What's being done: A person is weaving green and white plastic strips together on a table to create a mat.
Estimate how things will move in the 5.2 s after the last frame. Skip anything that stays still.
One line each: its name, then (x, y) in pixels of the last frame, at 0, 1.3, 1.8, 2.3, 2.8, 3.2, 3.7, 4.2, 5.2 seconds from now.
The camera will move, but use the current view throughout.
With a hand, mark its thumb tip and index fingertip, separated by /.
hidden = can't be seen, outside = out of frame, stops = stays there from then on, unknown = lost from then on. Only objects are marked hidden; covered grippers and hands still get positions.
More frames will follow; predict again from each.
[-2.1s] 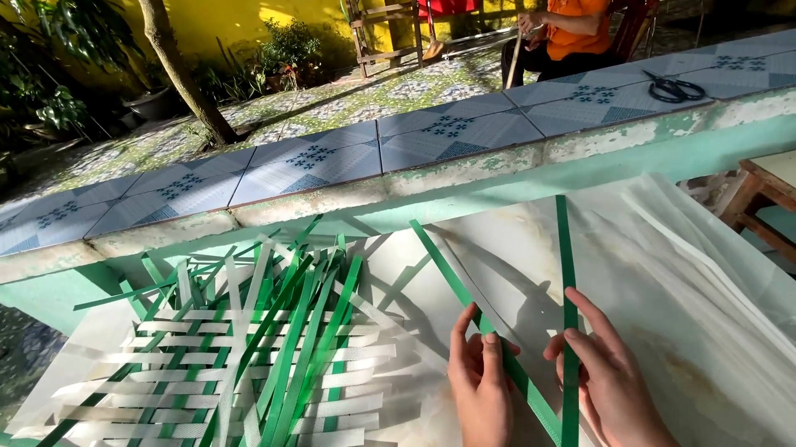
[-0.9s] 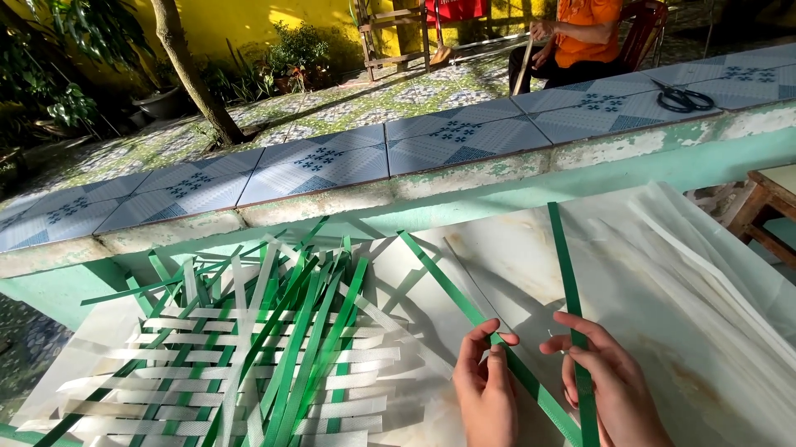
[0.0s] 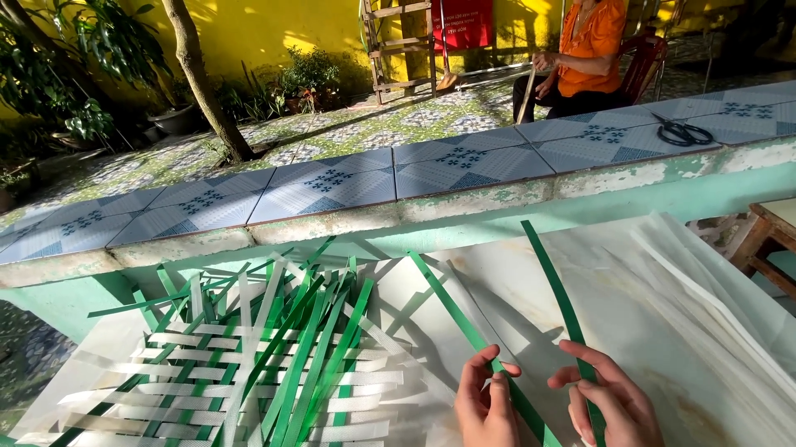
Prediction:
green plastic strip: (478, 343) (468, 333) (472, 316) (471, 328) (468, 309) (470, 327) (467, 318) (471, 329) (473, 328)
green plastic strip: (575, 332) (554, 298) (553, 319) (554, 298) (564, 316) (553, 306) (561, 317) (551, 306) (541, 309)
left hand: (495, 374)/(498, 351) (494, 370)/(495, 348) (509, 364)/(509, 349) (500, 366)/(498, 347) (509, 366)/(509, 351) (499, 366)/(496, 347) stops
right hand: (581, 382)/(556, 351) (573, 391)/(551, 359) (572, 387)/(547, 355) (571, 398)/(549, 365) (578, 389)/(551, 357) (572, 396)/(549, 365) (577, 383)/(554, 353) (569, 393)/(548, 362) (560, 397)/(540, 364)

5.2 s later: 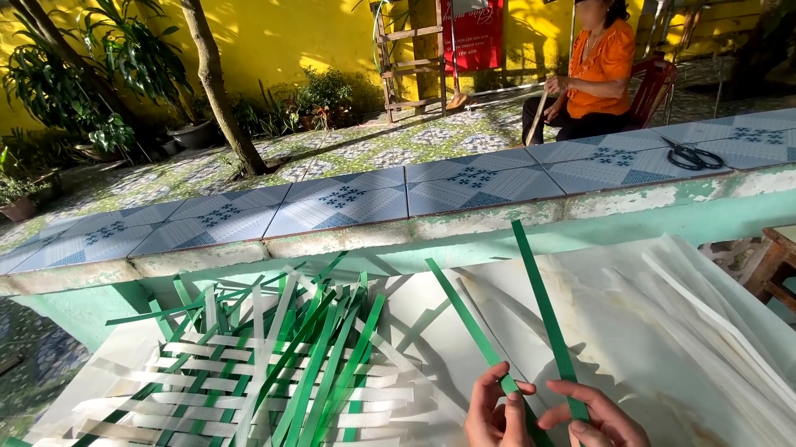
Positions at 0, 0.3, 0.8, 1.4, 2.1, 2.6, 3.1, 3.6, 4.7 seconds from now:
green plastic strip: (485, 348) (482, 340) (486, 342) (483, 324) (489, 331) (499, 350) (498, 331) (495, 331) (509, 284)
green plastic strip: (553, 330) (560, 340) (568, 346) (563, 347) (555, 335) (556, 334) (558, 342) (569, 350) (568, 303)
left hand: (513, 388)/(509, 368) (515, 385)/(510, 368) (517, 384)/(514, 370) (521, 383)/(517, 368) (519, 384)/(517, 367) (522, 385)/(521, 368) (526, 388)/(526, 368) (522, 393)/(523, 374) (531, 412)/(545, 390)
right hand: (573, 422)/(552, 387) (578, 412)/(554, 380) (579, 412)/(557, 379) (576, 414)/(552, 381) (573, 415)/(548, 381) (575, 417)/(551, 383) (576, 417)/(549, 383) (588, 412)/(556, 381) (591, 412)/(558, 389)

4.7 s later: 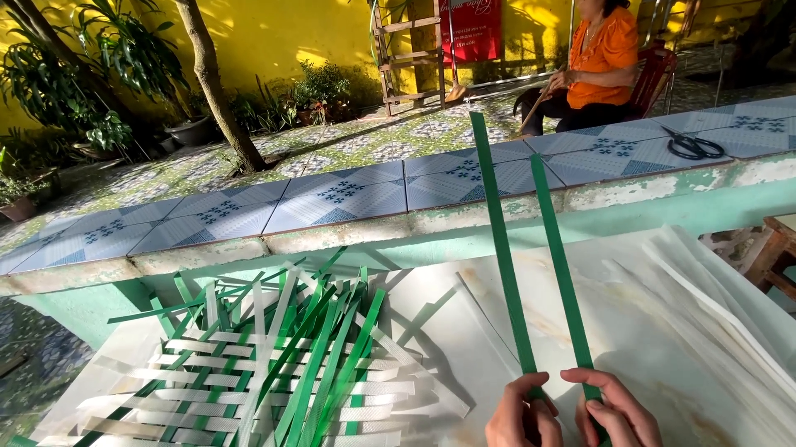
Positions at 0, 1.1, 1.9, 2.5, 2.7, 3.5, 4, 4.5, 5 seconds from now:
green plastic strip: (510, 279) (520, 343) (513, 348) (522, 346) (525, 349) (525, 354) (526, 358) stops
green plastic strip: (570, 298) (574, 335) (546, 335) (533, 336) (527, 325) (531, 339) (534, 351) (536, 353) (532, 343)
left hand: (532, 409)/(547, 386) (538, 419)/(560, 396) (543, 419)/(521, 370) (542, 418)/(514, 360) (542, 422)/(534, 372) (542, 423)/(545, 375) (542, 423)/(543, 378) (542, 418)/(527, 361) (543, 418)/(524, 361)
right hand: (593, 408)/(559, 386) (593, 410)/(563, 393) (573, 395)/(584, 404) (589, 397)/(582, 382) (549, 401)/(554, 415) (566, 410)/(559, 419) (557, 421)/(549, 408) (564, 410)/(547, 399) (576, 405)/(554, 392)

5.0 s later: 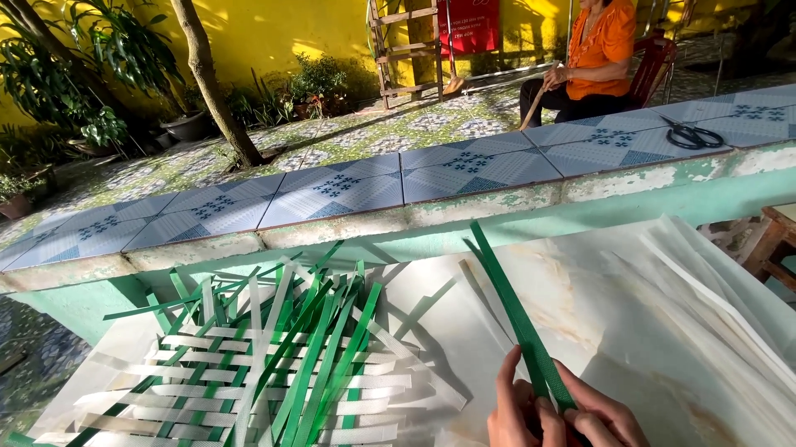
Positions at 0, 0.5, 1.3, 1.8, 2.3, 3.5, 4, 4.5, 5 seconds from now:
green plastic strip: (529, 330) (524, 320) (527, 306) (524, 308) (523, 315) (522, 316) (523, 322) (522, 318) (518, 317)
right hand: (573, 390)/(550, 378) (577, 408)/(552, 374) (579, 417)/(558, 386) (565, 417)/(558, 406) (560, 416)/(556, 406) (564, 419)/(551, 411) (563, 415)/(554, 408) (563, 417)/(549, 393) (564, 416)/(549, 391)

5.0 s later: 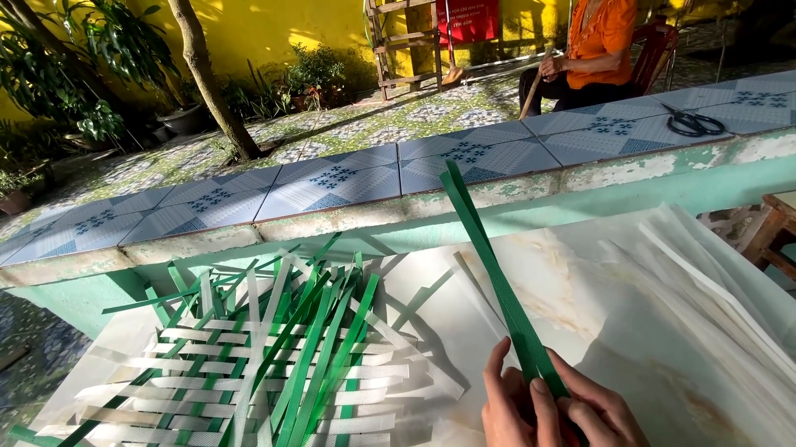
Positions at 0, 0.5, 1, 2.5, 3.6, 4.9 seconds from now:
green plastic strip: (514, 308) (513, 310) (515, 316) (526, 323) (527, 333) (526, 330)
right hand: (559, 405)/(544, 381) (566, 394)/(546, 355) (566, 392)/(539, 358) (558, 388)/(538, 348) stops

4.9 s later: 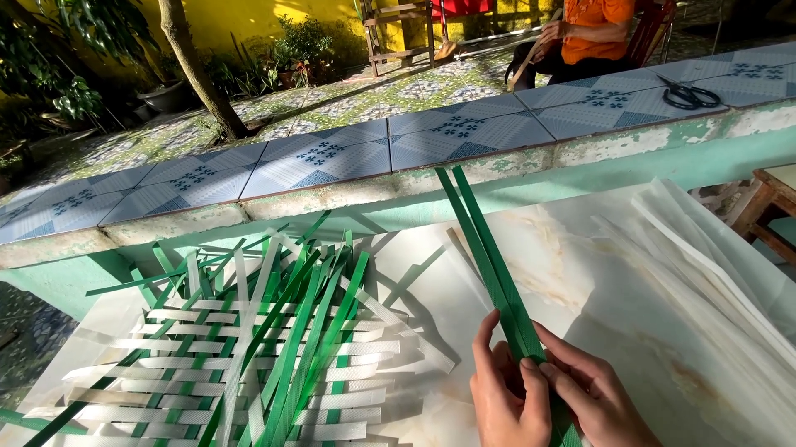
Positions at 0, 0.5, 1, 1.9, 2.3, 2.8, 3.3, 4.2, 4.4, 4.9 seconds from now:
green plastic strip: (517, 305) (517, 307) (517, 307) (519, 318) (523, 320) (525, 326) stops
left hand: (526, 366)/(504, 311) (524, 366)/(503, 312) (527, 363)/(504, 312) (526, 367)/(513, 318) (530, 371)/(517, 319) stops

